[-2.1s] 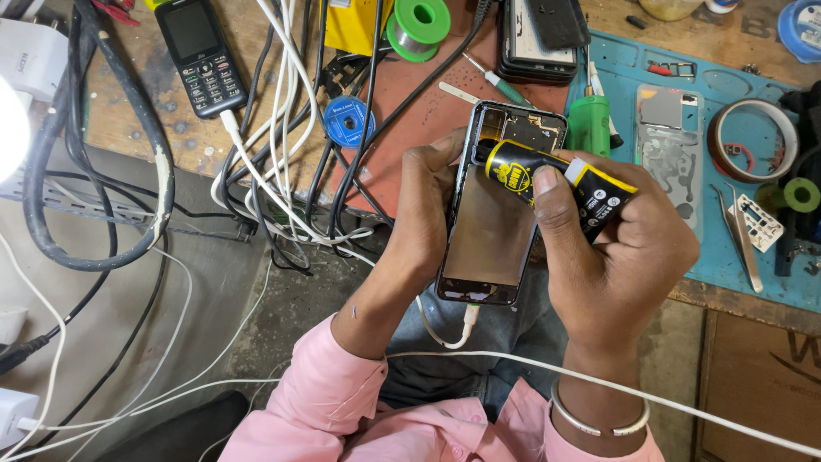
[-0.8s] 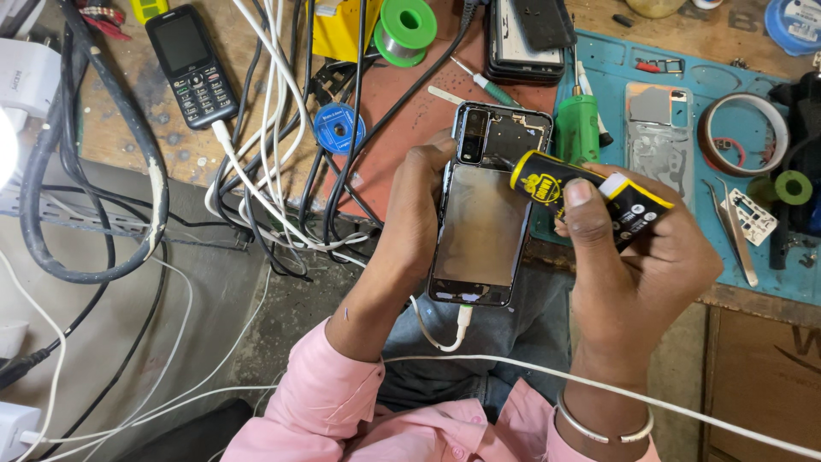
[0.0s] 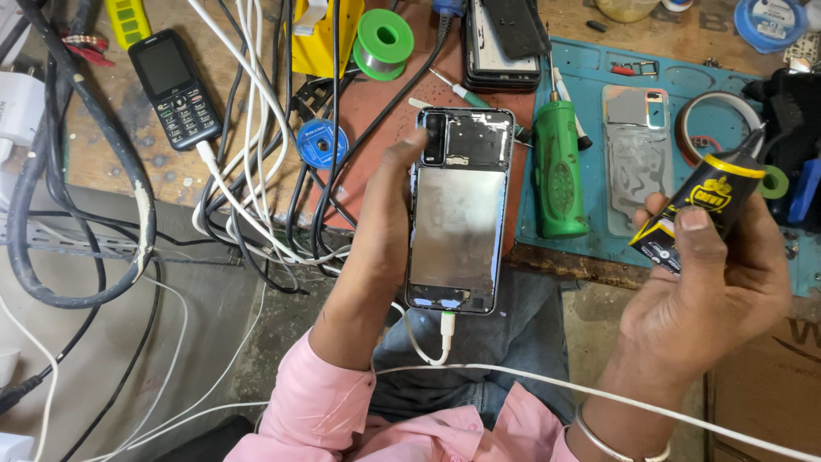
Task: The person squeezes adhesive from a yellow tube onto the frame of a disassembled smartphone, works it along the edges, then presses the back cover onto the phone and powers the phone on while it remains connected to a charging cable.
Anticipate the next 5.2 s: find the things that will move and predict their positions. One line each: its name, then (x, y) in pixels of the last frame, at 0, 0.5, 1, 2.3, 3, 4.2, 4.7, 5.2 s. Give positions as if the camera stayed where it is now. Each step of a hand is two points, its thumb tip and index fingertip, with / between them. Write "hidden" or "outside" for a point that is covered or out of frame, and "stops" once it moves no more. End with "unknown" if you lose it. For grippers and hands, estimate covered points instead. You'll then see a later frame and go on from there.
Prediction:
smartphone: (459, 212) (427, 199) (439, 163) (445, 173) (448, 166) (398, 170) (395, 165) (400, 161)
yellow and black adhesive tube: (703, 209) (718, 226) (594, 266) (644, 300) (600, 306) (526, 152) (504, 135) (504, 135)
iridescent phone back cover: (638, 159) (638, 159) (638, 159) (638, 159) (638, 159) (638, 159) (638, 159) (682, 143)
white charging cable: (432, 362) (421, 371) (449, 330) (449, 344) (441, 334) (426, 339) (425, 329) (434, 324)
left hand: (407, 141)/(457, 145) (374, 138)/(420, 130) (382, 110)/(454, 102) (391, 134)/(456, 114) (393, 128)/(454, 118) (329, 134)/(388, 105) (328, 131)/(408, 109) (329, 125)/(414, 102)
right hand: (688, 214)/(723, 180) (725, 231)/(766, 199) (569, 272)/(606, 257) (607, 301)/(663, 291) (571, 298)/(618, 299) (543, 165)/(562, 141) (661, 185)/(707, 172) (652, 198)/(722, 158)

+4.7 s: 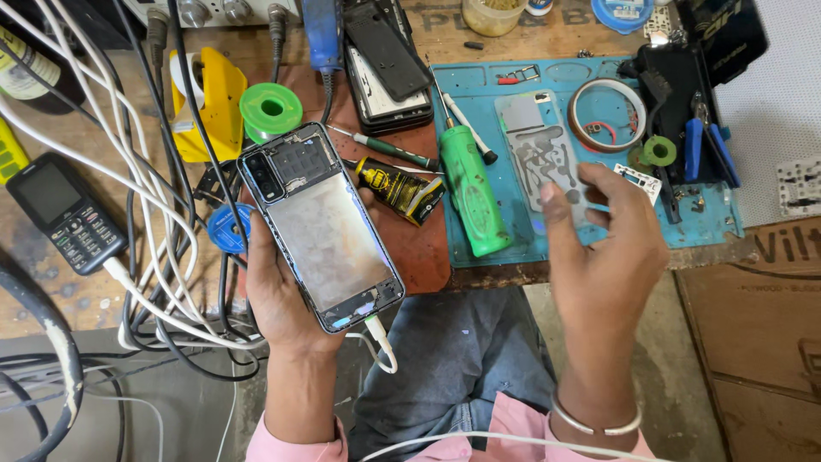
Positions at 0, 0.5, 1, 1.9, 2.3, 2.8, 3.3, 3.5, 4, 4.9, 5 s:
smartphone: (322, 230) (325, 225) (325, 227) (327, 228) (323, 232) (331, 229) (332, 231) (332, 233) (359, 231) (381, 221) (393, 219)
iridescent phone back cover: (544, 157) (565, 143) (618, 102) (364, 192) (322, 224) (323, 229) (328, 230) (329, 231) (360, 228) (382, 220) (394, 219)
white charging cable: (387, 370) (393, 363) (397, 362) (408, 346) hidden hidden hidden hidden (403, 375) (401, 372) (408, 368)
left hand: (251, 219)/(320, 177) (249, 214)/(323, 171) (251, 216)/(322, 176) (263, 225)/(311, 181) (261, 228)/(302, 188) (269, 231)/(310, 193) (275, 227)/(326, 189) (275, 231)/(331, 190) (286, 221)/(338, 186) (349, 231)/(372, 209) (373, 239)/(385, 217)
right hand: (546, 192)/(580, 171) (552, 197)/(596, 150) (656, 198)/(611, 167) (392, 306)/(419, 233) (333, 310)/(358, 252) (331, 316)/(357, 256) (335, 318)/(359, 260) (336, 316)/(361, 261) (409, 260)/(416, 215) (418, 272)/(419, 230) (428, 271)/(427, 232)

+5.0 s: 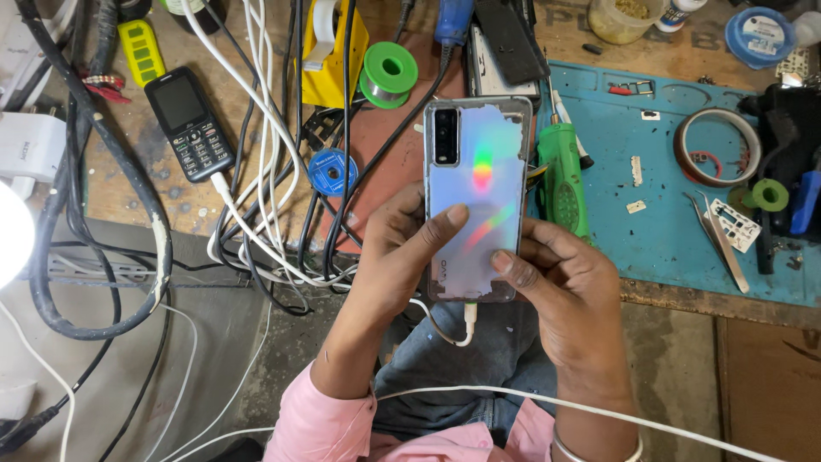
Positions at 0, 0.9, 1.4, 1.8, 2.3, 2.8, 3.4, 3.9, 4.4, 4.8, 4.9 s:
smartphone: (476, 200) (507, 258) (517, 266) (520, 276) (506, 284) (494, 285) (487, 287) (488, 286) (508, 277) (488, 288) (485, 287)
iridescent phone back cover: (477, 200) (507, 260) (515, 270) (516, 281) (502, 293) (491, 293) (484, 296) (488, 296) (505, 285) (486, 292) (484, 291)
white charging cable: (459, 344) (463, 360) (465, 371) (473, 371) (470, 362) (474, 356) (468, 361) (473, 357) (461, 351) (439, 389) (437, 389)
left hand: (457, 213)/(468, 197) (481, 283)/(488, 258) (467, 256)/(486, 235) (465, 255)/(479, 219) (459, 240)/(462, 224) (463, 242)/(452, 229) (470, 251)/(441, 233) (492, 255)/(443, 233) (510, 282)/(493, 246) (494, 281)/(470, 249) (487, 281)/(466, 249)
right hand: (499, 258)/(501, 222) (566, 209)/(565, 184) (583, 221)/(580, 195) (583, 238)/(583, 212) (553, 260)/(563, 226) (537, 262)/(545, 229) (524, 263)/(533, 232) (522, 263)/(531, 234) (549, 241)/(558, 224) (554, 244)/(548, 221) (552, 247)/(543, 219)

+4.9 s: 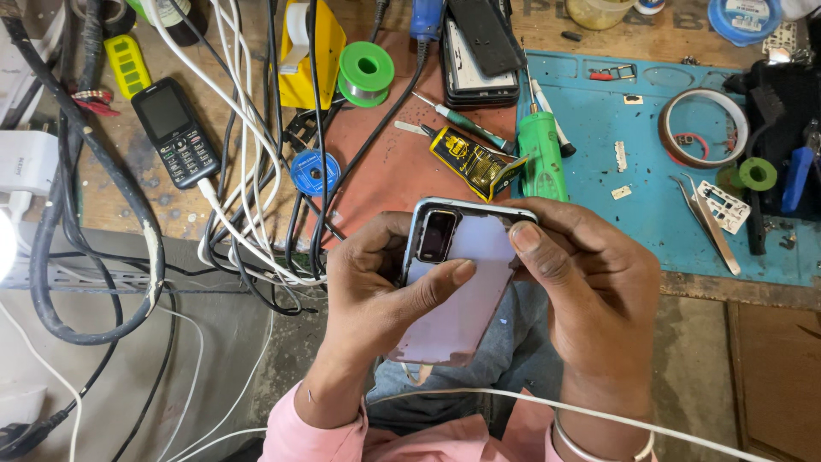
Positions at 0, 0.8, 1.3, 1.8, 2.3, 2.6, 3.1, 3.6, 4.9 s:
smartphone: (462, 278) (410, 226) (434, 204) (437, 195) (459, 190) (465, 191) (470, 205) (454, 230) (466, 219)
iridescent phone back cover: (460, 282) (410, 228) (434, 206) (438, 196) (460, 192) (467, 193) (472, 206) hidden hidden
white charging cable: (417, 380) (422, 352) (435, 358) (444, 351) (458, 345) (443, 323) (458, 360) (416, 400) (445, 366)
left hand: (463, 272)/(443, 241) (403, 205)/(382, 184) (433, 215)/(436, 190) (449, 242)/(455, 229) (471, 239)/(474, 231) (481, 244)/(483, 227) (464, 267)/(478, 218) (434, 273)/(451, 217) (476, 263)/(441, 249)
right hand: (524, 236)/(517, 208) (467, 301)/(457, 268) (488, 289)/(479, 259) (491, 298)/(486, 250) (477, 304)/(497, 250) (455, 313)/(498, 243) (500, 284)/(491, 252) (480, 308)/(450, 301) (502, 260)/(502, 216)

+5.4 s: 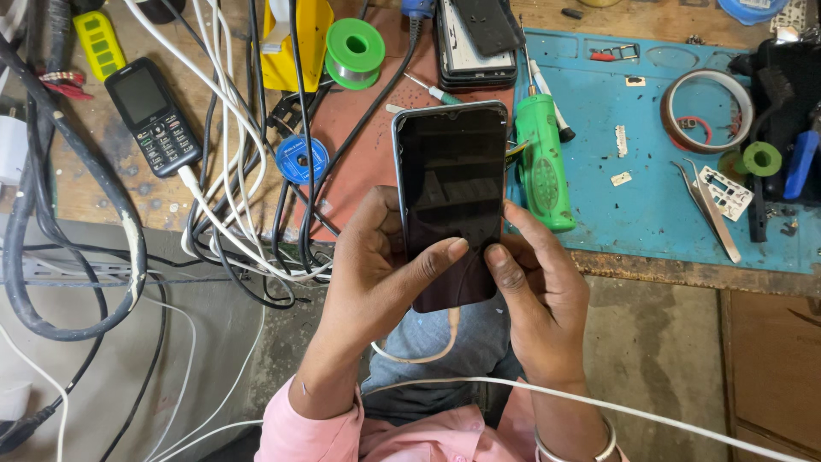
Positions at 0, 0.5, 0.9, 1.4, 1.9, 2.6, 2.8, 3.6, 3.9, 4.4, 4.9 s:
smartphone: (450, 205) (448, 204) (447, 203) (430, 213) (427, 211) (421, 200) (420, 200) (434, 216) (437, 220) (440, 224) (449, 229)
white charging cable: (421, 359) (417, 357) (414, 356) (410, 359) (408, 357) (404, 361) (401, 362) (385, 350) (383, 354) (383, 349) (380, 348)
left hand: (454, 249)/(433, 215) (451, 249)/(428, 216) (453, 244)/(430, 211) (378, 194)/(410, 207) (373, 189)/(401, 211) (369, 162)/(412, 162) (371, 158)/(409, 163) (427, 252)/(424, 196) (429, 258)/(427, 201) (442, 265)/(431, 216) (446, 272)/(436, 224)
right hand: (494, 254)/(508, 206) (491, 255)/(504, 207) (488, 256)/(505, 208) (471, 267)/(489, 219) (469, 271)/(487, 222) (460, 243)/(475, 196) (458, 244)/(474, 198) (466, 215)/(492, 156) (577, 102)/(577, 79) (518, 165)/(505, 145) (543, 150)/(510, 152)

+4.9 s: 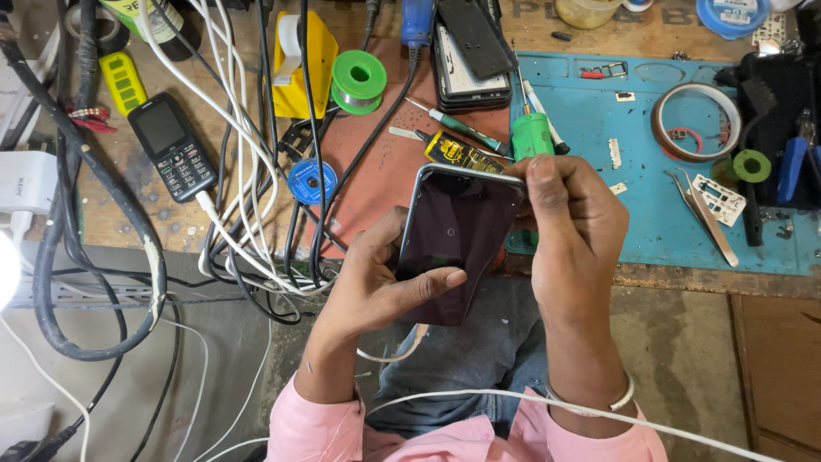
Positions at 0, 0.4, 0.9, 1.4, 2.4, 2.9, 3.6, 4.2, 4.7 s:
smartphone: (455, 241) (439, 228) (420, 220) (414, 223) (413, 215) (394, 210) (394, 214) (400, 216) (394, 221)
white charging cable: (393, 358) (397, 364) (398, 374) (393, 385) (395, 389) (404, 369) (423, 360) (400, 383) (399, 384)
left hand: (454, 282)/(443, 237) (447, 260)/(433, 215) (438, 243)/(419, 194) (431, 242)/(415, 192) (434, 230)/(415, 177) (403, 222)/(389, 178) (404, 219)/(383, 181) (420, 231)/(400, 180) (409, 237)/(387, 196)
right hand: (542, 164)/(510, 166) (478, 245)/(486, 203) (536, 323)/(523, 321) (635, 338)/(615, 329) (631, 343)/(633, 328) (631, 258)/(643, 243) (579, 223)/(583, 219) (746, 218)/(708, 209) outside/(766, 138)

